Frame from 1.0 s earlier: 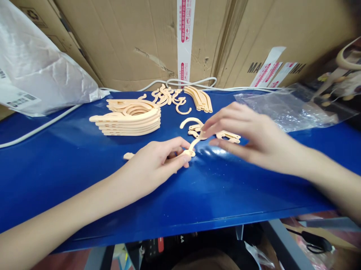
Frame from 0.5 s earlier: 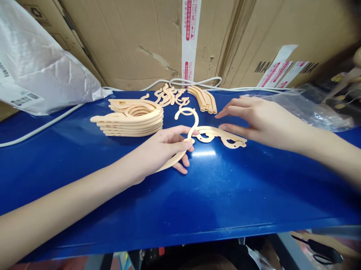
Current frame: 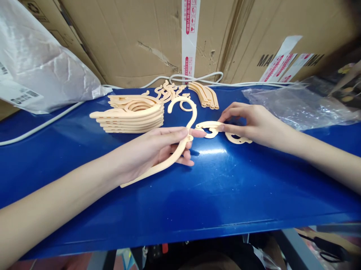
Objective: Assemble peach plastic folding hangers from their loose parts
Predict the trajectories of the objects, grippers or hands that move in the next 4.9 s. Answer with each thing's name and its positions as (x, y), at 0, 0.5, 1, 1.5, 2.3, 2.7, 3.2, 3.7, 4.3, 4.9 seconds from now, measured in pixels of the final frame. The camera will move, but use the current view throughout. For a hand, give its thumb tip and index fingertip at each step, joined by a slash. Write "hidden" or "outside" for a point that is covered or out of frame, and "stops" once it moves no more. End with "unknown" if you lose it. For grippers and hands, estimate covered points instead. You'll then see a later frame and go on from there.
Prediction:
peach folding hanger with hook: (178, 151) (182, 160) (179, 154) (180, 157) (181, 160) (183, 161) (183, 163) (182, 163) (181, 159) (182, 158)
peach curved hanger arm: (213, 124) (220, 113) (224, 142) (213, 148) (214, 149) (215, 148) (214, 151) (213, 151) (212, 154) (212, 153)
left hand: (194, 131)/(208, 137) (201, 147)/(206, 154) (195, 135)/(199, 141) (198, 138)/(206, 140) (203, 148)/(210, 148) (208, 151)/(211, 150) (205, 149)/(212, 151) (202, 146)/(206, 151) (202, 144)/(195, 147) (201, 142)/(208, 136)
right hand: (214, 129)/(217, 129) (219, 118)/(227, 115) (223, 151)/(218, 139) (215, 149)/(208, 141) (214, 149)/(210, 142) (215, 148)/(209, 141) (214, 149)/(211, 144) (216, 149)/(212, 143) (215, 158)/(206, 147) (216, 158)/(209, 149)

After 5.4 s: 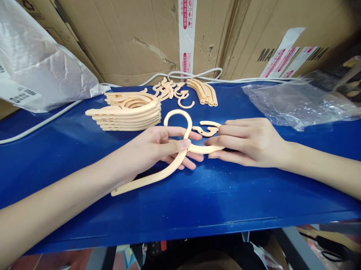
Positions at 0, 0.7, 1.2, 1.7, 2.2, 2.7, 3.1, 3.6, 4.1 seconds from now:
peach folding hanger with hook: (179, 158) (184, 149) (195, 152) (203, 163) (204, 165) (204, 159) (204, 164) (202, 162) (200, 163)
peach curved hanger arm: (209, 149) (211, 140) (223, 143) (220, 119) (195, 137) (196, 126) (200, 128) (203, 130) (206, 133)
left hand: (199, 144)/(204, 141) (200, 152)/(172, 166) (199, 162)/(178, 165) (205, 173)/(190, 168) (208, 172)/(190, 169) (203, 167)/(191, 162) (204, 170)/(193, 168) (198, 159)/(198, 156) (204, 162)/(210, 146)
right hand: (212, 155)/(210, 147) (211, 144)/(211, 135) (212, 151)/(229, 142) (221, 145)/(215, 127) (216, 151)/(201, 145) (213, 159)/(197, 142) (215, 170)/(202, 147) (217, 171)/(204, 148) (220, 175)/(203, 151)

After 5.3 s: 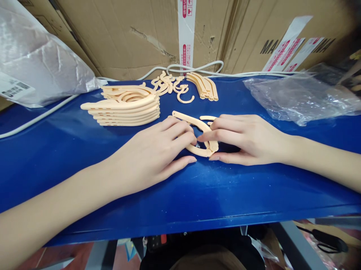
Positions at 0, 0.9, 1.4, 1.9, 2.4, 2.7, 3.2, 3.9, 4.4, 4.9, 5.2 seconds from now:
left hand: (194, 155)/(193, 146) (193, 152)/(192, 153) (195, 153)/(194, 154) (198, 156)/(196, 146) (195, 153)/(196, 149) (195, 151)/(197, 146) (194, 151)/(196, 144) (195, 155)/(194, 147) (194, 155)/(194, 148) (194, 154)/(194, 149) (194, 156)/(192, 151)

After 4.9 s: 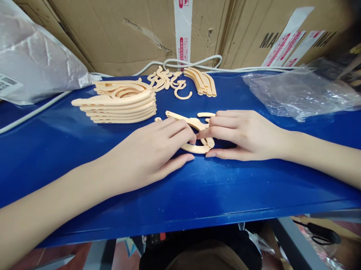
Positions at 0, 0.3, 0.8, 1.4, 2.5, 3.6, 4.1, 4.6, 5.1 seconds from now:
peach curved hanger arm: (193, 122) (192, 123) (192, 124) (194, 124) (194, 125) (195, 128) (200, 129) stops
left hand: (191, 152)/(192, 147) (192, 153)/(189, 149) (194, 154)/(189, 149) (192, 153)/(190, 148) (191, 153)/(192, 147) (191, 152)/(191, 152) (192, 155)/(199, 142) (194, 155)/(200, 135) (194, 154)/(199, 134)
right hand: (207, 157)/(200, 141) (207, 159)/(198, 141) (207, 157)/(198, 141) (207, 156)/(201, 141) (207, 155)/(202, 141) (208, 153)/(204, 144) (208, 158)/(205, 146) (209, 159)/(205, 146) (208, 158)/(202, 144)

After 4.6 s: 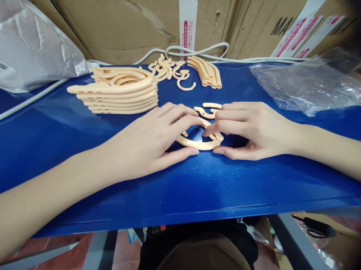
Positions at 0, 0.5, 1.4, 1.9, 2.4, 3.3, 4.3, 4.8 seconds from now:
left hand: (197, 148)/(204, 128) (197, 147)/(202, 126) (195, 148)/(201, 126) (191, 143)/(199, 124) (193, 143)/(200, 124) (192, 145)/(201, 125) (193, 140)/(192, 134) (194, 140)/(187, 137)

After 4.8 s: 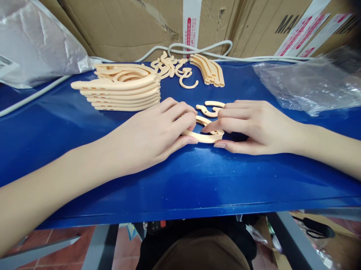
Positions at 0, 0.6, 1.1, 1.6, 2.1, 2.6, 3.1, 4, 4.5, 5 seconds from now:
peach folding hanger with hook: (200, 138) (200, 139) (199, 139) (199, 140) (199, 140) (199, 143) stops
left hand: (196, 138)/(188, 135) (196, 138)/(185, 137) (195, 139)/(184, 138) (196, 140)/(183, 139) (196, 140)/(184, 139) (198, 143)/(190, 136) (200, 144)/(200, 128) (201, 150)/(192, 144) (205, 153)/(187, 148) (204, 148)/(192, 141)

